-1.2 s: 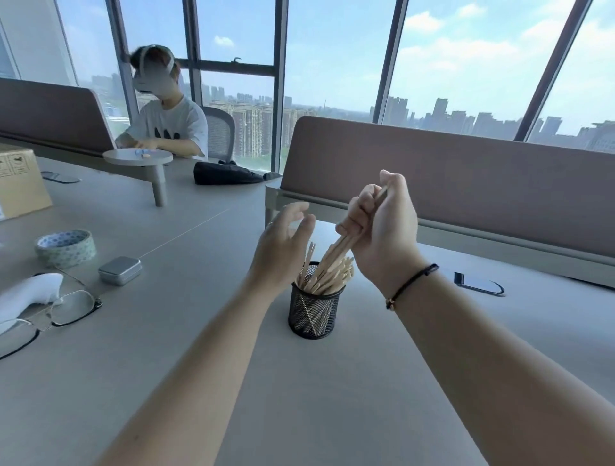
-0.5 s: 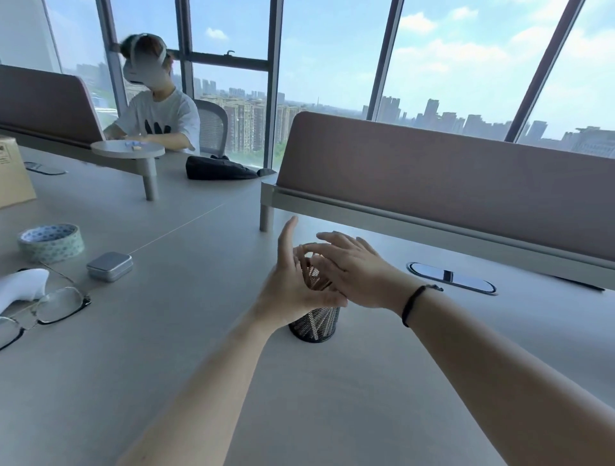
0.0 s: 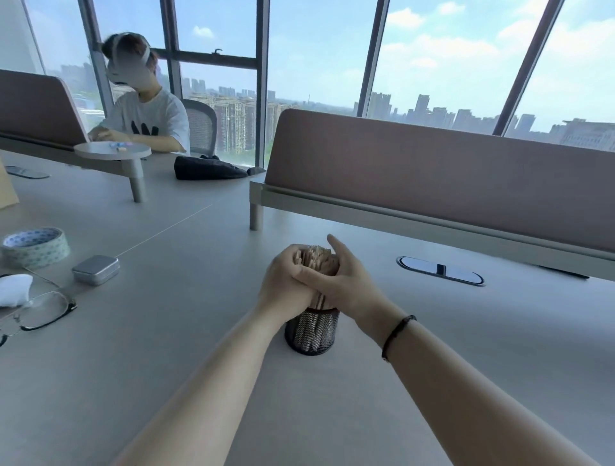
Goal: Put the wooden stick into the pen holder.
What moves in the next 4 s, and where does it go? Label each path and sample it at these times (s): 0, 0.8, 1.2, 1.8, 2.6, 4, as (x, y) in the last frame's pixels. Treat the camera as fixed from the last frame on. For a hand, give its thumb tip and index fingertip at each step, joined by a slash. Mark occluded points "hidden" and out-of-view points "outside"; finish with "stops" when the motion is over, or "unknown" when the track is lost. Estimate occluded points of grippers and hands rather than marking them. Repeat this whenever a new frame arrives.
bunch of wooden sticks: (318, 272) (336, 280) (354, 292) (384, 314) (394, 295) (372, 228)
black mesh pen holder: (312, 324) (312, 324) (375, 336) (401, 354) (396, 327) (366, 253)
left hand: (334, 264)/(321, 261) (290, 255)/(334, 268) (346, 346)/(350, 303) (384, 377)/(363, 315) (392, 348)/(365, 304) (371, 275)/(339, 243)
right hand: (286, 276)/(324, 239) (343, 309)/(374, 278) (364, 351)/(374, 317) (384, 368)/(399, 317) (389, 349)/(396, 317) (368, 274)/(387, 258)

